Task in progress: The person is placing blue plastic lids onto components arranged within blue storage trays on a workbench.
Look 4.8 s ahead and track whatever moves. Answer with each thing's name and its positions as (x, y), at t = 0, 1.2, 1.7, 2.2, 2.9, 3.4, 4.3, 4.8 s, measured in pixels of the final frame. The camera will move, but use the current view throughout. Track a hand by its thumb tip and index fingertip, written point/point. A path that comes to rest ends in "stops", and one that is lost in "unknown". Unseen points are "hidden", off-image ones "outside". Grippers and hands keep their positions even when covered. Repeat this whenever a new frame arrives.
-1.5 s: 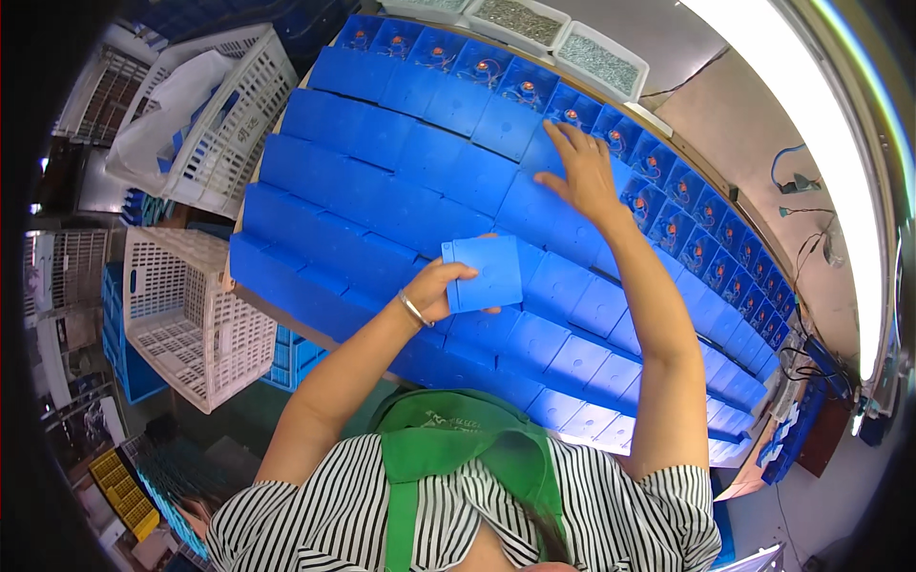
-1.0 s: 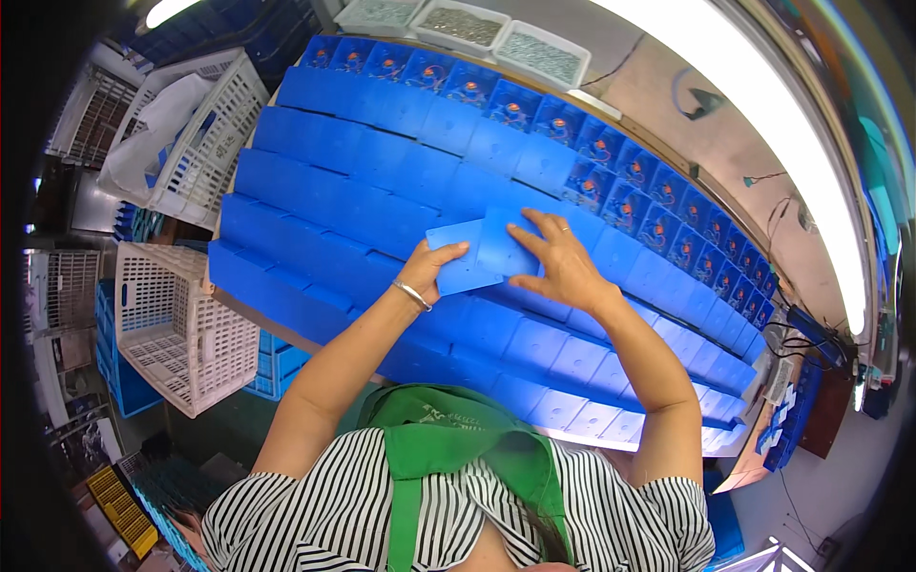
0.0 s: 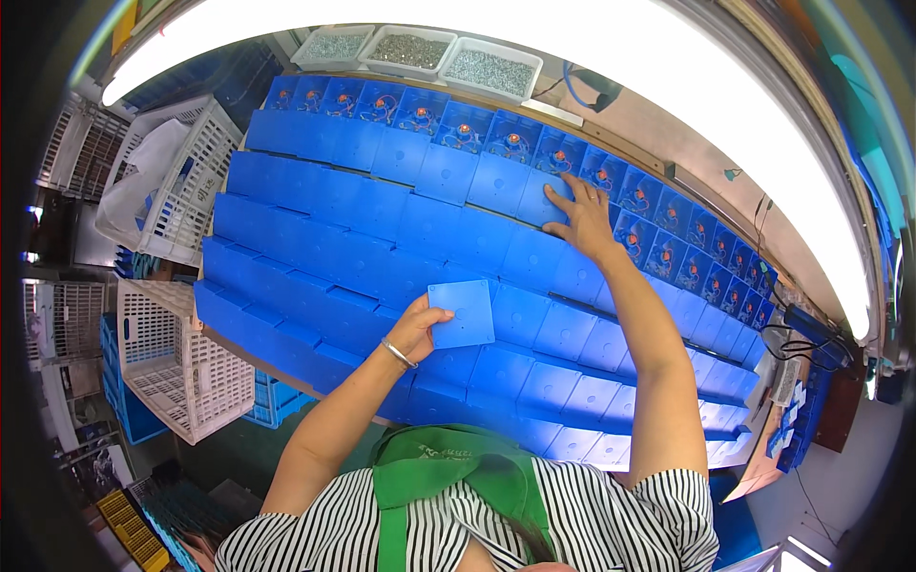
right hand: (551, 229)/(550, 190) (528, 197)/(544, 160) (540, 208)/(551, 168) (543, 220)/(545, 177) (548, 229)/(549, 187) (551, 233)/(549, 187) (553, 229)/(555, 183) (555, 234)/(550, 191)

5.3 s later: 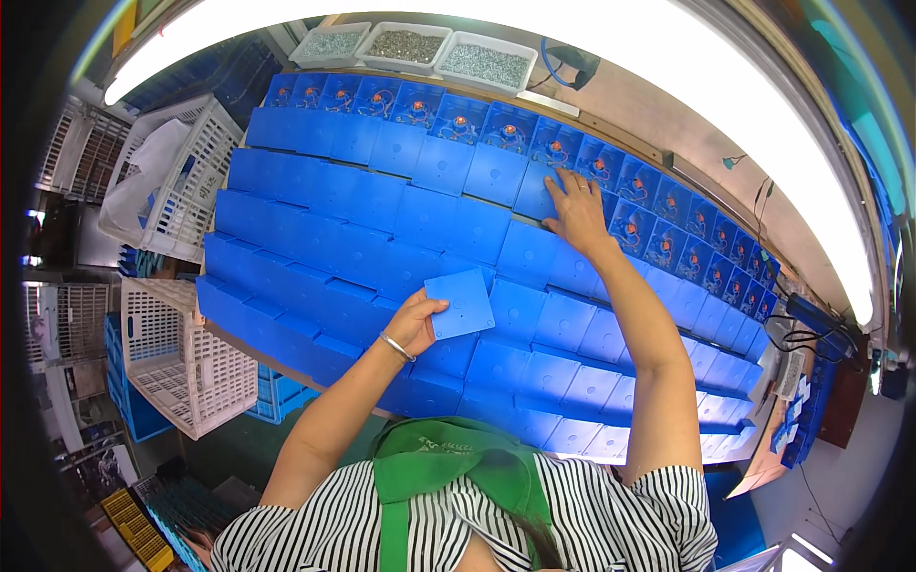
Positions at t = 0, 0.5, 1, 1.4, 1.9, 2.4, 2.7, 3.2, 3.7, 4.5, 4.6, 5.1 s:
blue square plastic lid: (459, 303) (463, 295) (598, 229) (600, 215) (595, 210) (600, 214) (596, 212) stops
left hand: (446, 305)/(459, 284) (453, 301)/(463, 272) (491, 291)/(502, 271) (485, 307)/(494, 291) stops
right hand: (550, 223)/(549, 180) (540, 221)/(543, 173) (582, 256)/(585, 209) (590, 240)/(590, 197) (590, 240)/(588, 199) (578, 224)/(582, 186) (549, 202)/(567, 173) (542, 197)/(563, 161) (523, 195)/(550, 163) (540, 199)/(549, 163) (538, 200)/(549, 163) (529, 188)/(548, 160)

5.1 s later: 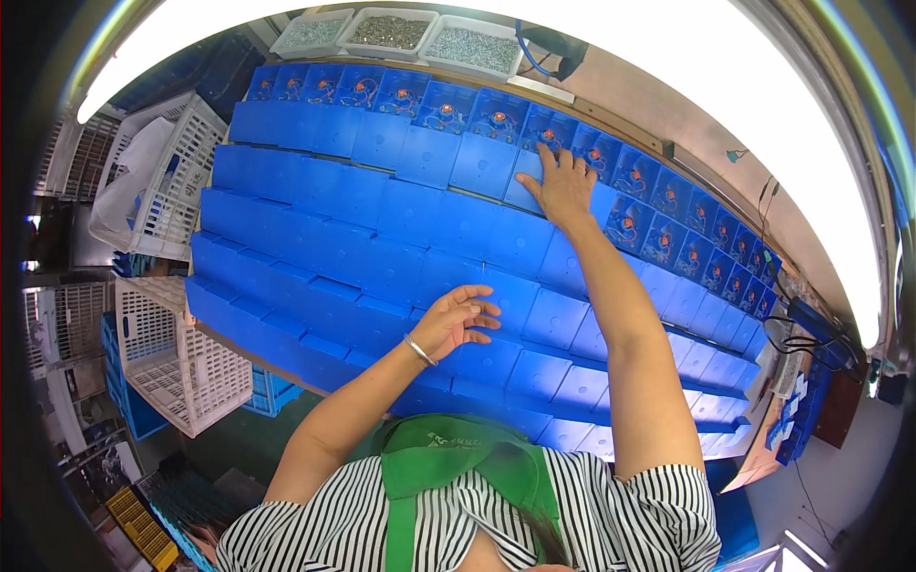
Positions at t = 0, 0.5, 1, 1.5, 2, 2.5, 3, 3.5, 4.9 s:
left hand: (477, 309)/(489, 292) (476, 310)/(489, 292) (476, 310)/(487, 292) (514, 217)/(523, 191) (524, 239)/(520, 186) (514, 234)/(518, 193) (514, 189)/(510, 173) (491, 184)/(495, 157) (502, 186)/(530, 155)
right hand: (519, 177)/(540, 147) (524, 187)/(536, 145) (529, 183)/(531, 150) (533, 186)/(533, 151) (546, 173)/(544, 154) (539, 209)/(535, 168) (527, 213)/(531, 163) (541, 211)/(537, 162) (546, 202)/(537, 163)

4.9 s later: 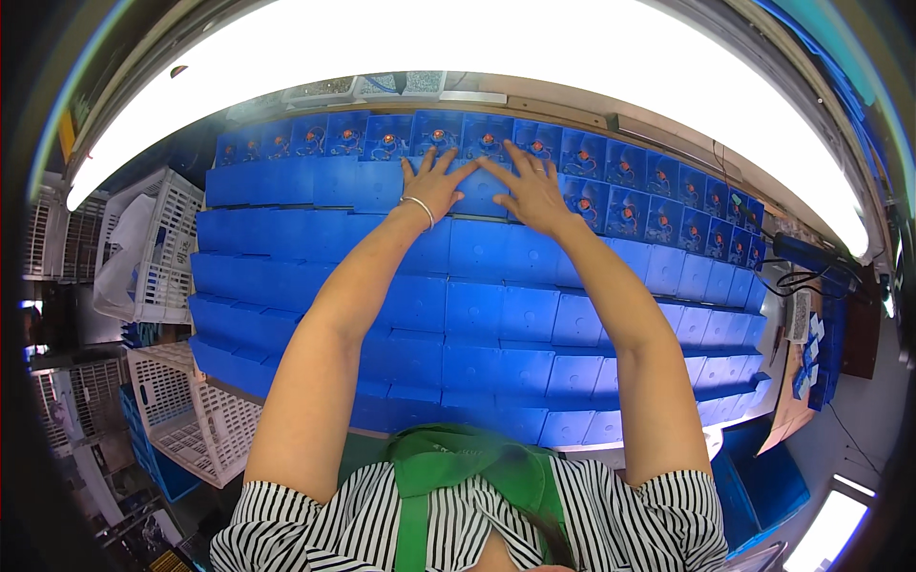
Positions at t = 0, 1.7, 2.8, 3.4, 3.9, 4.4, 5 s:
stack of blue lids: hidden (776, 31) (776, 31) outside outside (769, 3) (866, 161)
left hand: (456, 197)/(475, 161) (486, 228)/(477, 184) unknown
right hand: (500, 203)/(481, 167) (495, 255)/(494, 206) (775, 47)/(795, 14) unknown

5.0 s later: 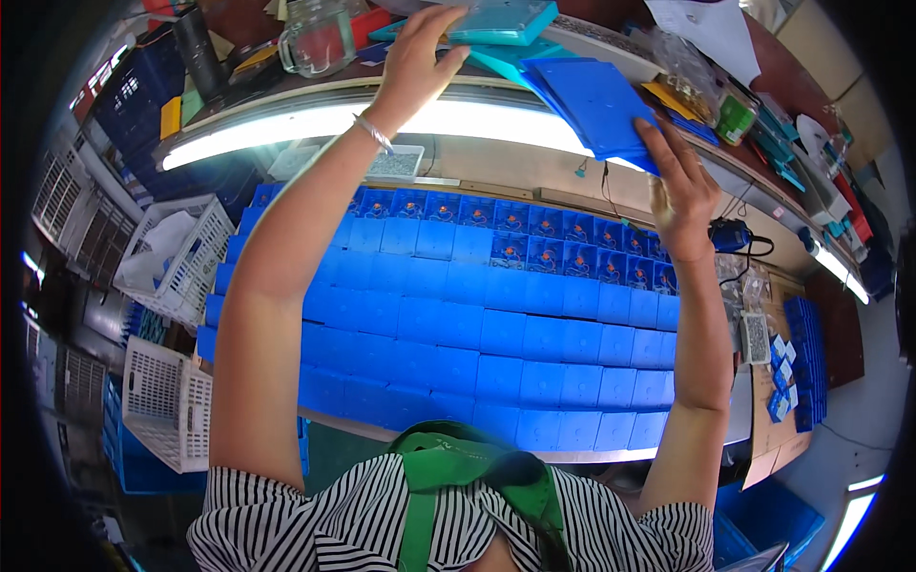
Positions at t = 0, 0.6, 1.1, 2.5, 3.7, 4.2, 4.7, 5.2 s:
stack of blue lids: (598, 109) (498, 227) (440, 246) (388, 285) (410, 323) (412, 339) (491, 340) (542, 363)
teal plastic case: (501, 20) (498, 24) (498, 24) (498, 24) (565, 29) (532, 26) stops
left hand: (466, 50)/(459, 12) (481, 216)/(512, 210) (415, 241)/(452, 232) (372, 279)/(398, 278) (403, 321)/(420, 307) (406, 336)/(423, 323) (484, 336)/(497, 331) (542, 360)/(545, 349)
right hand: (657, 164)/(640, 123) (553, 295)/(533, 235) (453, 168)/(433, 118) (431, 47)/(432, 44) (480, 46)/(494, 21) (528, 115)/(523, 87) (716, 143)/(707, 127) (693, 130)/(688, 117)

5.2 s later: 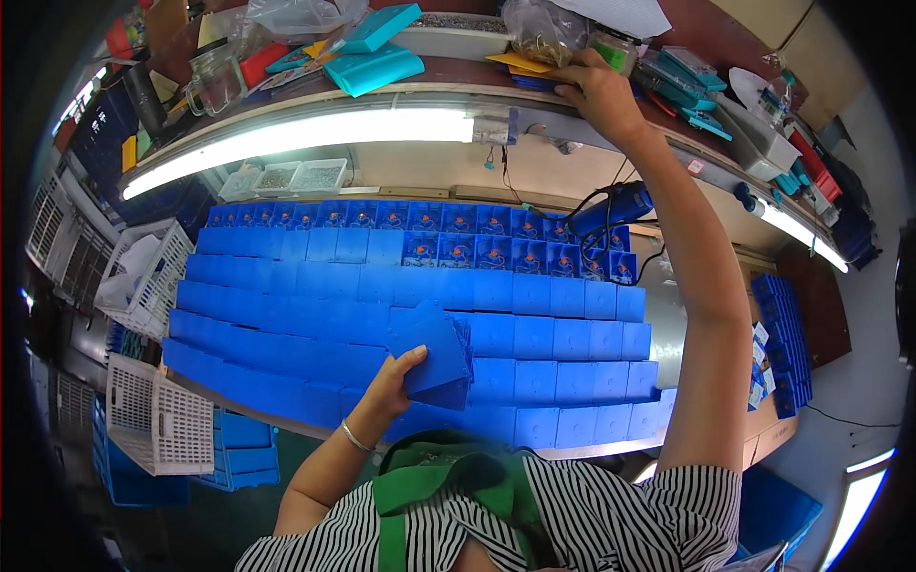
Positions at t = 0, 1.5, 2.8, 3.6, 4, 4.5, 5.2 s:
stack of blue lids: (431, 353) (435, 336) (469, 298) (516, 303) (502, 277) (514, 291) (507, 300)
small stack of blue lids: (538, 82) (525, 77) (504, 61) (516, 265) (501, 252) (514, 271) (504, 283)
jar with green label: (611, 51) (611, 51) (611, 51) (611, 51) (611, 51) (611, 51) (581, 50)
yellow plastic sheet: (521, 61) (522, 56) (541, 68) (522, 74) stops
left hand: (423, 348)/(437, 339) (427, 327)/(445, 323) (460, 290)/(477, 284) (495, 281)/(512, 274) (478, 276)/(496, 259) (489, 296)/(506, 287) (480, 305)/(495, 300)
right hand: (558, 87)/(553, 75) (566, 93)/(544, 71) (545, 68)/(532, 47) (560, 289)/(532, 267) (610, 225)/(593, 203) (613, 91)/(607, 74) (549, 79)/(579, 76)

